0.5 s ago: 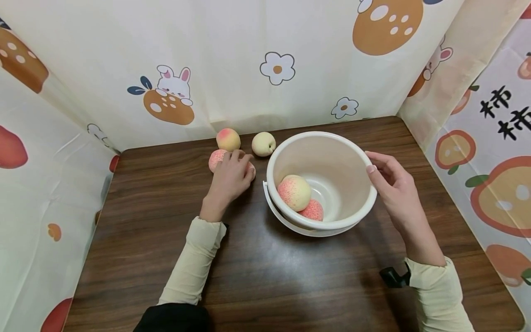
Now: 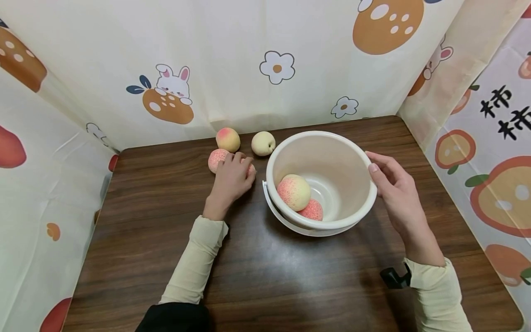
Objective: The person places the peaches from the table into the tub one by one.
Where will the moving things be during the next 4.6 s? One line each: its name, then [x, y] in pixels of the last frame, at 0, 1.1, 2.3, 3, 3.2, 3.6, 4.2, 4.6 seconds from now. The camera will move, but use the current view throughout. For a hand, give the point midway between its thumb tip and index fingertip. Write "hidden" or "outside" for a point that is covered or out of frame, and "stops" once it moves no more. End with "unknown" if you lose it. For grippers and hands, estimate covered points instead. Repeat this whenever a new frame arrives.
pink speckled peach: [246, 171] [246, 172] [256, 152] [275, 148] [284, 149] [300, 158] [323, 175] [331, 185]
left hand: [252, 166] [255, 171] [264, 152] [286, 147] [296, 150] [312, 160] [337, 181] [343, 193]

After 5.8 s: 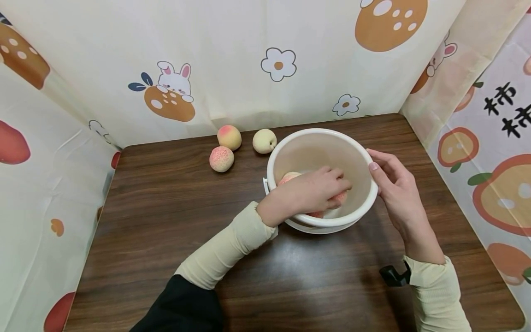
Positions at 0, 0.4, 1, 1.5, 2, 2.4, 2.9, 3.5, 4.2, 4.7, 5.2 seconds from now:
left hand: [344, 198] [340, 199] [341, 192] [325, 157] [288, 142] [265, 140] [239, 143] [232, 152] [232, 155] stops

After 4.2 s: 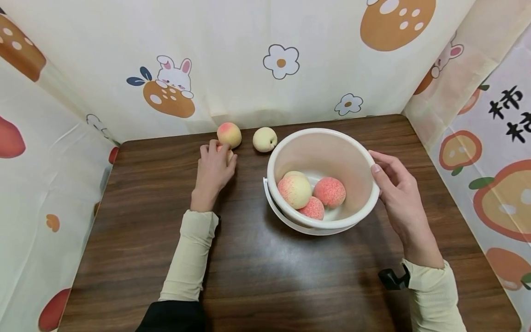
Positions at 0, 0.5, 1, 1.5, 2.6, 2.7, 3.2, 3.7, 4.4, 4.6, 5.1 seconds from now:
pink and cream speckled peach: [222, 158] [222, 158] [223, 159] [227, 156] [248, 149] [253, 150] [277, 154] [299, 157] [316, 159] [318, 161] [319, 167]
left hand: [232, 153] [232, 155] [232, 155] [235, 154] [259, 154] [264, 154] [289, 162] [311, 164] [324, 167] stops

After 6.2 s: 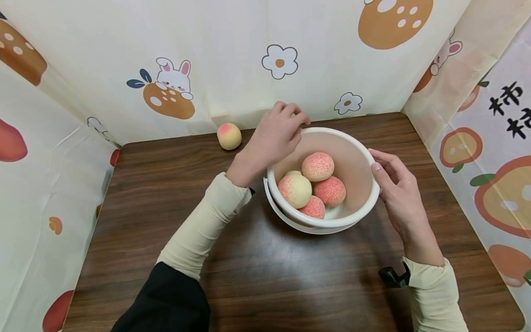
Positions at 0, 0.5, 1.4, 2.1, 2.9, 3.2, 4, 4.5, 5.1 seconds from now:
left hand: [303, 126] [290, 119] [283, 131] [277, 138] [275, 144] [275, 147] [270, 138] [271, 130] [285, 131]

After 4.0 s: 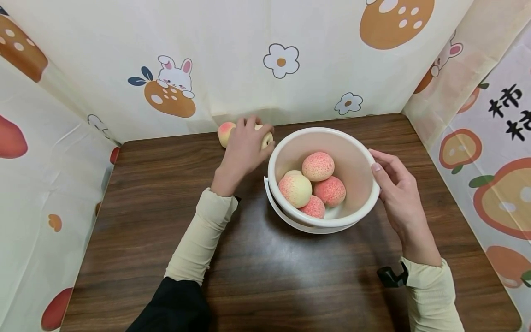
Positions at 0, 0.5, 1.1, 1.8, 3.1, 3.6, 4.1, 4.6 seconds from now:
pale yellow peach: [261, 137] [262, 130] [274, 132] [304, 155] [335, 197] stops
left hand: [271, 137] [272, 129] [286, 131] [319, 156] [342, 211] [343, 210] [344, 204] [333, 178]

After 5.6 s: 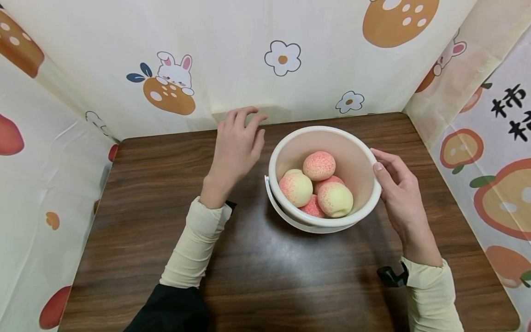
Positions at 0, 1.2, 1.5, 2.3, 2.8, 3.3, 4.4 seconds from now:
yellow peach with pink tip: [230, 133] [230, 133] [230, 133] [230, 136] [231, 138] [233, 140] [252, 138]
left hand: [263, 122] [241, 123] [239, 125] [240, 133] [241, 135] [243, 138] [262, 133]

